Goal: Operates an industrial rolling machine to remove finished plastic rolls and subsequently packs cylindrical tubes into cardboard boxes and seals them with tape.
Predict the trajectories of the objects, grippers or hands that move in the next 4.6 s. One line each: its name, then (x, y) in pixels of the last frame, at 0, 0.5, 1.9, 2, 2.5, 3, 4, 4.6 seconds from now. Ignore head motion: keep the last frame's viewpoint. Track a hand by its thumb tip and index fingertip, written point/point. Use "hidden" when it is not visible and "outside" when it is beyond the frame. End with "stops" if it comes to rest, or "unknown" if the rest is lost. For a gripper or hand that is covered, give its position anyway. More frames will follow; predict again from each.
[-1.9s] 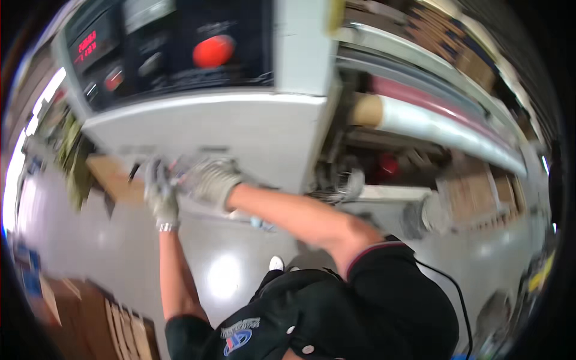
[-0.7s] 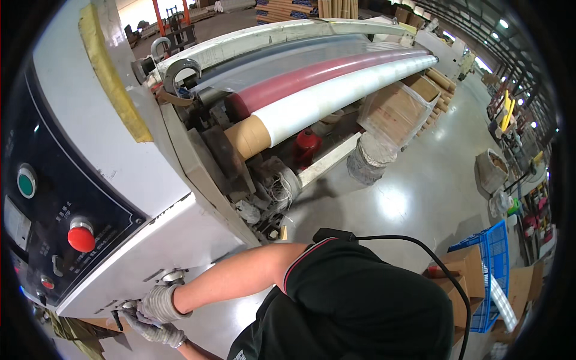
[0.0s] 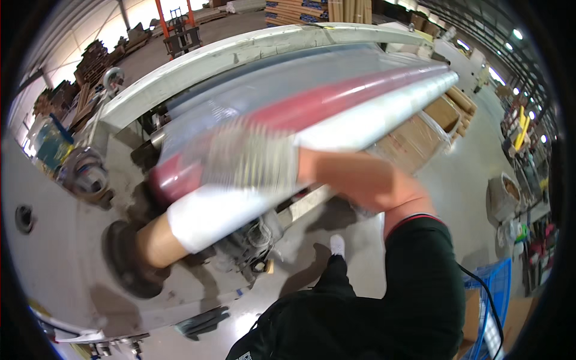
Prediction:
white plastic film roll: (328, 142) (328, 142) (384, 134) (397, 126) (405, 121) (395, 111) (350, 133) (365, 123)
small yellow utility knife: hidden (318, 28) hidden hidden (418, 40) (317, 31) (338, 28) (338, 28)
left hand: (121, 350)/(105, 344) (241, 264)/(236, 233) (332, 177)/(299, 188) (358, 154)/(328, 164) (373, 138)/(359, 136) (402, 131)/(403, 119) (314, 124)/(284, 128) (236, 154)/(218, 159)
right hand: (205, 178)/(187, 171) (316, 28)/(317, 32) (398, 92)/(394, 95) (424, 84)/(422, 85) (417, 43)/(414, 41) (313, 25)/(309, 31) (407, 121)/(399, 90) (414, 114)/(408, 86)

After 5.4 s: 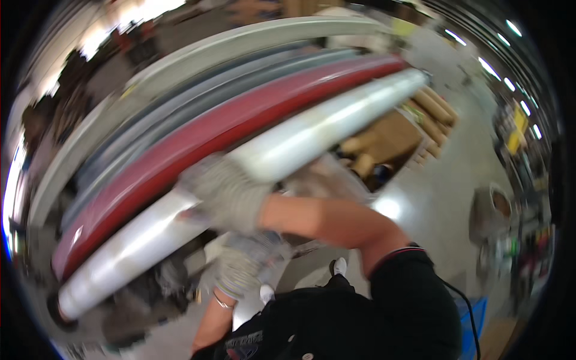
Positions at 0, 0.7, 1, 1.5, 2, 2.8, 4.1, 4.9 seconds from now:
white plastic film roll: (248, 166) (402, 91) (461, 70) (473, 74) (511, 118) (542, 251) hidden hidden
long cardboard tube: hidden (436, 88) (436, 88) (436, 88) (436, 88) (436, 88) (436, 88) (452, 93)
left hand: (265, 259)/(256, 237) (289, 160)/(252, 151) (414, 102)/(408, 100) (429, 79)/(411, 75) (464, 141)/(450, 128) (484, 300)/(473, 299) (434, 300)/(435, 301) (459, 111)/(452, 105)
right hand: (198, 210)/(198, 178) (415, 71)/(412, 68) (440, 72)/(428, 71) (454, 70)/(447, 70) (487, 100)/(484, 97) (496, 143)/(489, 145) (467, 226)/(460, 222) (463, 128)/(459, 121)

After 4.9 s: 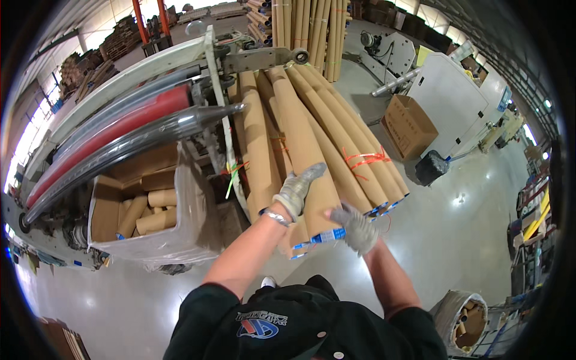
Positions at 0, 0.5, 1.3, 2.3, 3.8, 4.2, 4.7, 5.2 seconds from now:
long cardboard tube: (301, 144) (370, 111) (196, 125) (73, 181) (61, 185) (38, 209) (30, 219) (30, 219)
short cardboard tube: hidden hidden hidden (156, 238) (161, 136) stops
left hand: (320, 186)/(314, 170) (335, 152)/(329, 113) (264, 124)/(257, 82) (72, 191)/(61, 172) (109, 217)/(108, 209) (77, 270)/(75, 263) (62, 271)/(62, 268) (25, 246)/(25, 248)
right hand: (329, 226)/(325, 207) (400, 105)/(389, 103) (236, 180)/(225, 169) (158, 244)/(149, 232) (94, 203)/(93, 185) (65, 199)/(60, 175) (34, 195)/(38, 185) (43, 180)/(49, 168)

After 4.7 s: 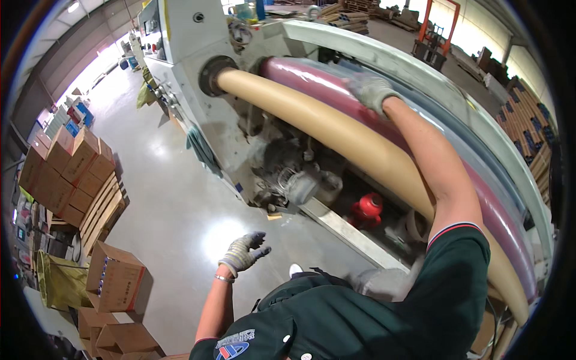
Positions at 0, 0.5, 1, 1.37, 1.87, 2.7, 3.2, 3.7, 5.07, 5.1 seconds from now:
left hand: (269, 251)/(262, 236) (172, 95)/(168, 96) (145, 83)/(152, 86) (156, 83)/(163, 86) (169, 11)/(154, 11) unknown
right hand: (341, 88)/(355, 83) (375, 95)/(393, 95) (398, 104)/(414, 114) (411, 116)/(422, 114) (384, 98)/(401, 106) (342, 84)/(360, 102) (316, 91)/(349, 107) (181, 165)/(196, 163) (113, 233)/(118, 230) (111, 237)/(116, 234)

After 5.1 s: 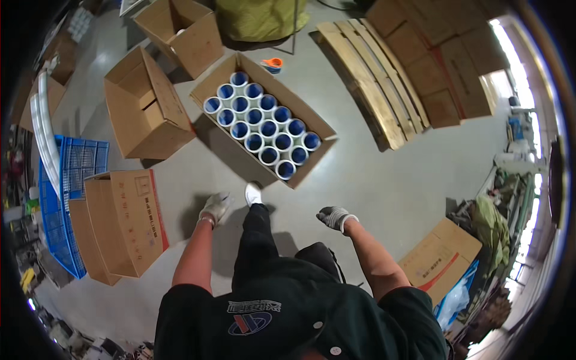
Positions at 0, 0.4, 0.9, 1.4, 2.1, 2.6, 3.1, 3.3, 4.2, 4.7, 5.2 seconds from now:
cardboard box of film rolls: (263, 123) (255, 129) (265, 113) (249, 111) (264, 101) (264, 103) (261, 97) (257, 93) (253, 108) (259, 118) (256, 110)
orange and blue tape dispenser: (272, 65) (272, 65) (272, 65) (272, 65) (272, 65) (272, 65) (272, 65) (272, 65) (211, 90) (205, 156) (288, 81)
left hand: (232, 200)/(227, 198) (217, 141)/(214, 149) (250, 148)/(249, 150) (210, 156)/(197, 147) (247, 138)/(239, 135) (282, 119)/(265, 111) (253, 99)/(238, 95) (251, 103)/(235, 100) (253, 95)/(241, 97) (254, 108)/(249, 107) (255, 99)/(240, 97)
right hand: (316, 217)/(321, 215) (314, 167)/(316, 173) (323, 103)/(328, 103) (280, 99)/(282, 86) (313, 111)/(311, 111) (285, 59)/(286, 58) (294, 80)/(287, 78) (276, 64)/(272, 60) (207, 76)/(206, 84) (195, 150)/(201, 148) (261, 70)/(265, 76)

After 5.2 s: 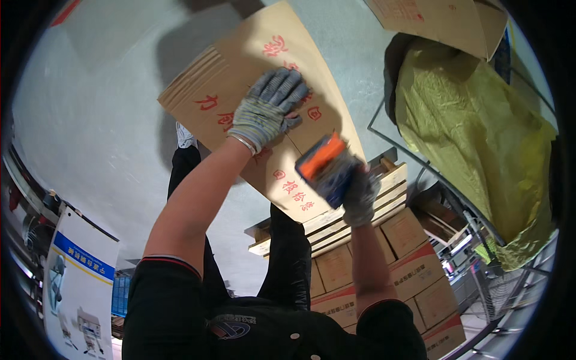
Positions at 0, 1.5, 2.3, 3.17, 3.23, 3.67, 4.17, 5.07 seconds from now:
cardboard box of film rolls: (270, 117) (271, 123) (268, 112) (299, 152) (304, 155) (309, 156) (237, 124) (228, 133)
orange and blue tape dispenser: (328, 169) (303, 187) (246, 108) (327, 219) (328, 219) (325, 188) (351, 200) (371, 209)
left hand: (295, 117)/(302, 85) (297, 162)/(298, 161) (203, 41)/(194, 33) (333, 177)/(339, 149) (335, 189)/(346, 162) (326, 198)/(346, 178) (186, 44)/(160, 41) (144, 15)/(156, 18)
right hand: (360, 161)/(343, 156) (301, 212)/(324, 183) (246, 145)/(257, 94) (329, 237)/(339, 222) (331, 234)/(340, 221) (324, 199)/(332, 189) (344, 200)/(355, 199) (368, 163)/(350, 155)

